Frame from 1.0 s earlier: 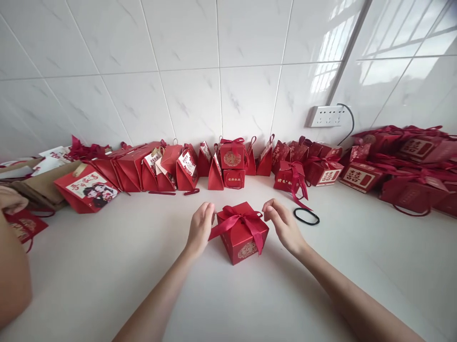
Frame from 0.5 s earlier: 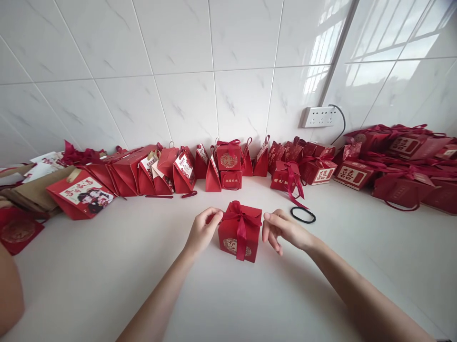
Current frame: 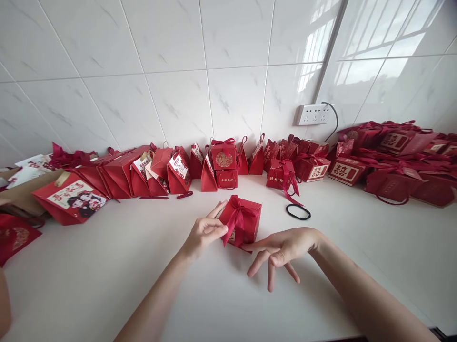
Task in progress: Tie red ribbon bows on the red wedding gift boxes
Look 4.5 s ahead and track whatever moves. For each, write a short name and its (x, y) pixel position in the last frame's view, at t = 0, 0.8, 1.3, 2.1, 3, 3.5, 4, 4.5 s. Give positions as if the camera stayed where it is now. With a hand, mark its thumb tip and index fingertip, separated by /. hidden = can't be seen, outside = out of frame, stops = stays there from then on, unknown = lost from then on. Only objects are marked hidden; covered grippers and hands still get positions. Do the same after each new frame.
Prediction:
red gift box with gold emblem and ribbon bow: (241, 222) (243, 227) (237, 235) (238, 234) (242, 234) (242, 234) (247, 238) (247, 239)
left hand: (229, 225)/(224, 239) (242, 246)/(242, 258) (219, 211)/(215, 214) (227, 216)/(225, 211) (229, 215)/(224, 225) (229, 216)/(219, 230) (232, 221)/(219, 233) (231, 220)/(227, 218)
right hand: (271, 261)/(235, 252) (254, 206)/(263, 230) (251, 222)/(262, 237) (249, 217)/(259, 232) (251, 211)/(265, 225) (255, 213)/(269, 223) (257, 218)/(272, 224) (256, 217)/(270, 230)

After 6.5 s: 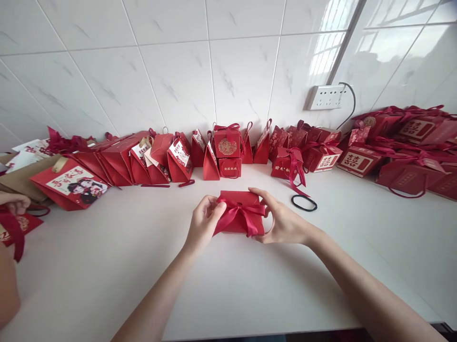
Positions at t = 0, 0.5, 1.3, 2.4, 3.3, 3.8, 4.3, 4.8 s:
red gift box with gold emblem and ribbon bow: (240, 214) (237, 207) (238, 206) (239, 204) (242, 201) stops
left hand: (225, 201)/(223, 208) (235, 223)/(239, 229) (238, 225)/(239, 230) (238, 224)/(238, 229) (221, 208)/(219, 217) (223, 206)/(220, 215) (233, 216)/(232, 221) (238, 219)/(237, 225)
right hand: (254, 236)/(247, 191) (244, 227)/(249, 187) (244, 225)/(251, 185) (245, 223)/(253, 185) (248, 218)/(254, 182) stops

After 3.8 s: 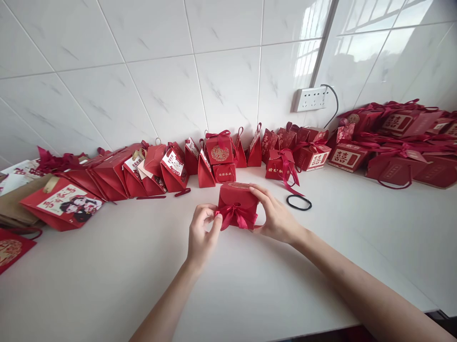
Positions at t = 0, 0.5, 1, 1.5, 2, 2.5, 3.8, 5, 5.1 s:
left hand: (218, 213)/(217, 223) (229, 223)/(229, 228) (234, 226)/(234, 232) (235, 226)/(235, 231) (235, 230)/(233, 234) (236, 231)/(234, 235) (211, 217)/(213, 229) stops

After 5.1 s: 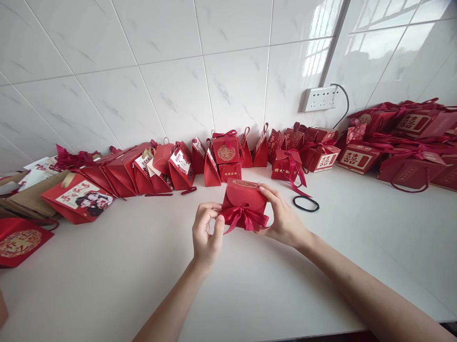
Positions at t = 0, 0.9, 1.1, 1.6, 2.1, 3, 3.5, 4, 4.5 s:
left hand: (219, 215)/(219, 227) (219, 214)/(219, 226) (219, 215)/(220, 225) (219, 215)/(219, 226) (219, 214)/(219, 226) (238, 230)/(236, 241) (229, 225)/(227, 238) (240, 229)/(237, 242) (235, 228)/(233, 239)

